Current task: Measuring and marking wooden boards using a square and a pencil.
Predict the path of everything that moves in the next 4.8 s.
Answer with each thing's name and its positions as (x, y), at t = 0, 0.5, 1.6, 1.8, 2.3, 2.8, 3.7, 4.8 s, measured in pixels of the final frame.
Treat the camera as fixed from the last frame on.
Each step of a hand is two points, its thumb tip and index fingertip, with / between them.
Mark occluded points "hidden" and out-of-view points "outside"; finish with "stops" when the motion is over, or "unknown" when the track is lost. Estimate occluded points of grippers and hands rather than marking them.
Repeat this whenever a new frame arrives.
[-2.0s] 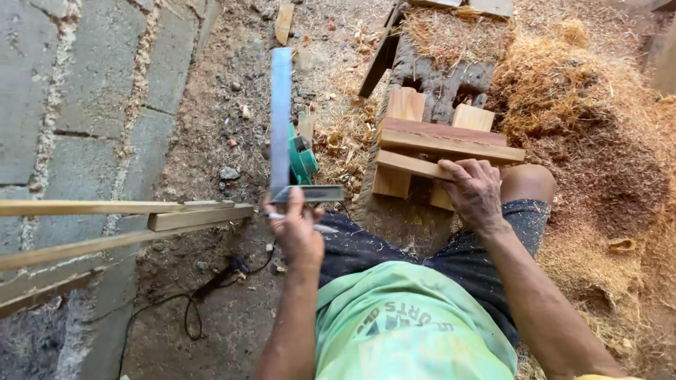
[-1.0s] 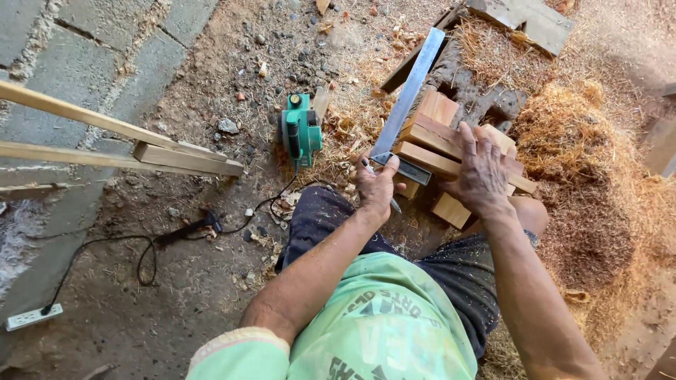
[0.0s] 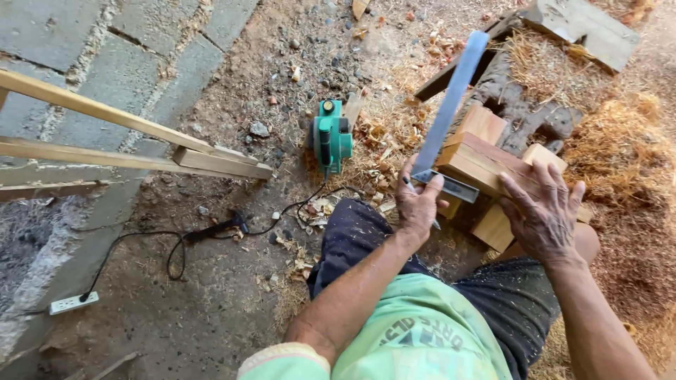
metal try square: (443, 119) (458, 116) (461, 111) (461, 109) (466, 105) (467, 114) (474, 103) (492, 124)
white pen with black tip: (421, 204) (432, 197) (425, 188) (424, 184) (429, 181) (435, 180) (438, 193) (448, 196)
short light wooden board: (489, 183) (498, 181) (494, 181) (494, 181) (498, 182) (505, 184) (506, 179) (523, 193)
left hand: (439, 176)/(419, 154) (453, 172)/(432, 147) (451, 171)/(429, 145) (453, 171)/(431, 144) (458, 169)/(433, 140) (464, 169)/(439, 138) (463, 169)/(437, 133) (473, 185)/(459, 178)
right hand: (500, 207)/(503, 178) (496, 202)/(496, 174) (490, 198)/(494, 171) (488, 196)/(494, 171) (492, 193)/(496, 169) (504, 195)/(505, 168) (508, 189)/(521, 166) (515, 210)/(549, 151)

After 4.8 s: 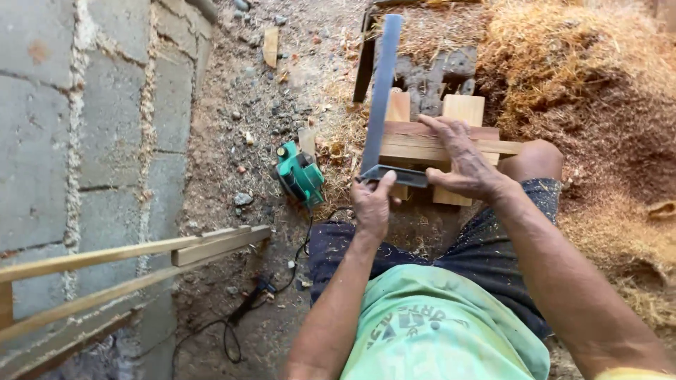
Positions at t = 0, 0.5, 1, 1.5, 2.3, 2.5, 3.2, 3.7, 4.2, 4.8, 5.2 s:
white pen with black tip: (378, 190) hidden hidden hidden hidden hidden hidden (343, 193) (355, 140) (354, 151) (335, 152)
short light wooden board: (435, 155) (422, 153) stops
left hand: (391, 171)/(380, 169) (401, 163)/(395, 166) (399, 163)/(396, 165) (397, 165)/(396, 166) (395, 164)/(394, 165) (395, 163)/(394, 166) (395, 164)/(395, 166) (309, 184)/(343, 180) (364, 132)/(361, 126) (360, 147)/(362, 144) (339, 143)/(343, 147)
right hand: (428, 176)/(422, 115) (410, 186)/(389, 148) (405, 184)/(387, 155) stops

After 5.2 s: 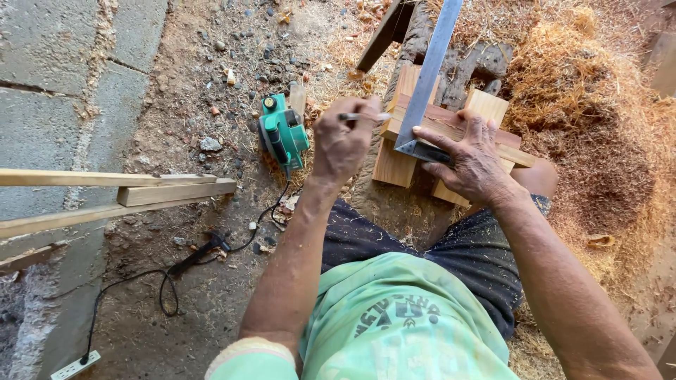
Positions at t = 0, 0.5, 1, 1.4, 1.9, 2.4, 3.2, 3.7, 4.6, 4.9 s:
metal try square: (421, 93) (424, 90) (361, 80) (385, 97) (483, 94) (507, 95) (505, 101) stops
white pen with black tip: (363, 116) (384, 175) (393, 178) (404, 182) (495, 197) (471, 211) (473, 188) stops
left hand: (373, 108)/(373, 114) (402, 140)/(401, 144) (346, 131)/(349, 131) (424, 174)/(409, 147) (449, 174)/(468, 156) (457, 163)/(475, 157) (445, 164)/(487, 137) stops
right hand: (425, 169)/(416, 133) (430, 170)/(420, 132) (449, 181)/(477, 120) (395, 204)/(408, 173) (545, 193)/(528, 187) (484, 165)/(474, 162) (482, 157)/(471, 158) stops

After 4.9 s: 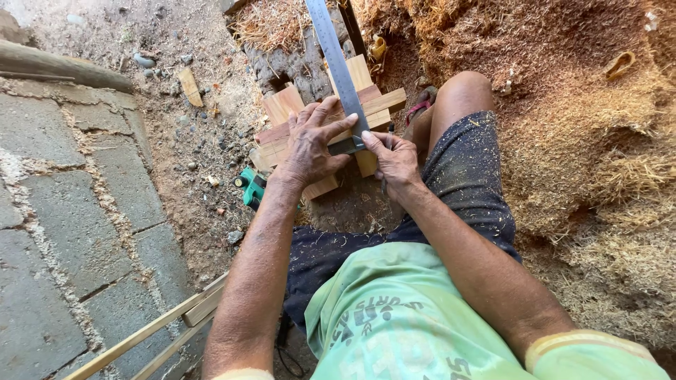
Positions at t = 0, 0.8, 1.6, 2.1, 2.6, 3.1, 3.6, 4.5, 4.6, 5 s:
white pen with black tip: (387, 164) (381, 95) (382, 120) (387, 130) (423, 138) (387, 163) (388, 160) (390, 122) (390, 117) (391, 96)
right hand: (368, 135)/(365, 139) (373, 97)/(374, 85) (380, 120)/(378, 115) (382, 130)/(381, 123) (434, 117)/(418, 133) (367, 142)/(363, 144) (369, 141)/(365, 146) (377, 140)/(373, 140) (407, 130)/(395, 135) (387, 98)/(386, 86)

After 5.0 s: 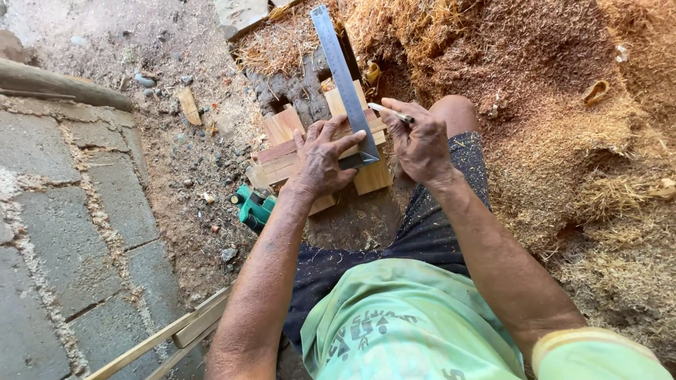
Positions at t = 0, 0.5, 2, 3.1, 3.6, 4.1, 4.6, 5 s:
metal try square: (351, 100) (350, 101) (207, 246) (273, 267) (273, 270) (274, 271) (238, 274) (223, 239)
white pen with black tip: (390, 112) (383, 122) (323, 201) (346, 194) (336, 111) (328, 96) (339, 149) (350, 204)
short light wooden board: (324, 157) (324, 157) (326, 160) (345, 178) (346, 183) (346, 183) (346, 183) hidden
long yellowish wooden board: (331, 142) (331, 142) (331, 142) (331, 142) (342, 131) (338, 114) (356, 136) (361, 170)
reddish wooden board: (315, 134) (315, 134) (315, 134) (315, 134) (318, 120) (320, 119) stops
left hand: (355, 173)/(363, 137) (353, 174)/(363, 137) (242, 261)/(244, 277) (306, 283)/(300, 297) (307, 286)/(300, 298) (306, 290)/(302, 302) (258, 303)/(270, 288) (261, 264)/(257, 249)
right hand: (385, 114)/(384, 103) (381, 124)/(377, 115) (330, 198)/(316, 171) (338, 198)/(337, 181) (346, 134)/(328, 110) (329, 127)/(327, 96) (340, 144)/(340, 138) (348, 196)/(340, 191)

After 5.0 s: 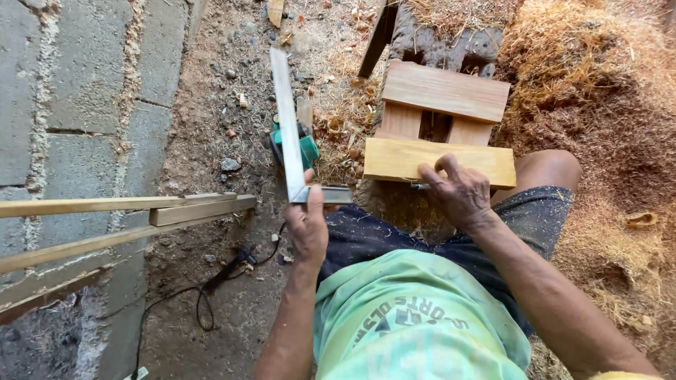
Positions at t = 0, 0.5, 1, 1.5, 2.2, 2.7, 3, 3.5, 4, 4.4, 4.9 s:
metal try square: (290, 140) (325, 150) (391, 132) (390, 129) (391, 124) (403, 128) (405, 131) stops
white pen with black tip: (423, 187) (437, 169) (411, 175) (408, 180) (398, 179) (351, 151) (364, 146) (367, 147) (370, 148) stops
long yellowish wooden board: (439, 163) (439, 166) (453, 158) stops
left hand: (315, 189)/(313, 171) (339, 206)/(335, 196) (402, 190)/(396, 182) (397, 194)/(376, 198) (391, 175)/(399, 180) (368, 156)/(360, 152) (379, 153)/(371, 148) (383, 155)/(376, 150) stops
right hand: (424, 179)/(422, 169) (426, 192)/(426, 150) (402, 213)/(392, 153) (406, 203)/(387, 167) (410, 200)/(390, 165) (418, 199)/(402, 164) stops

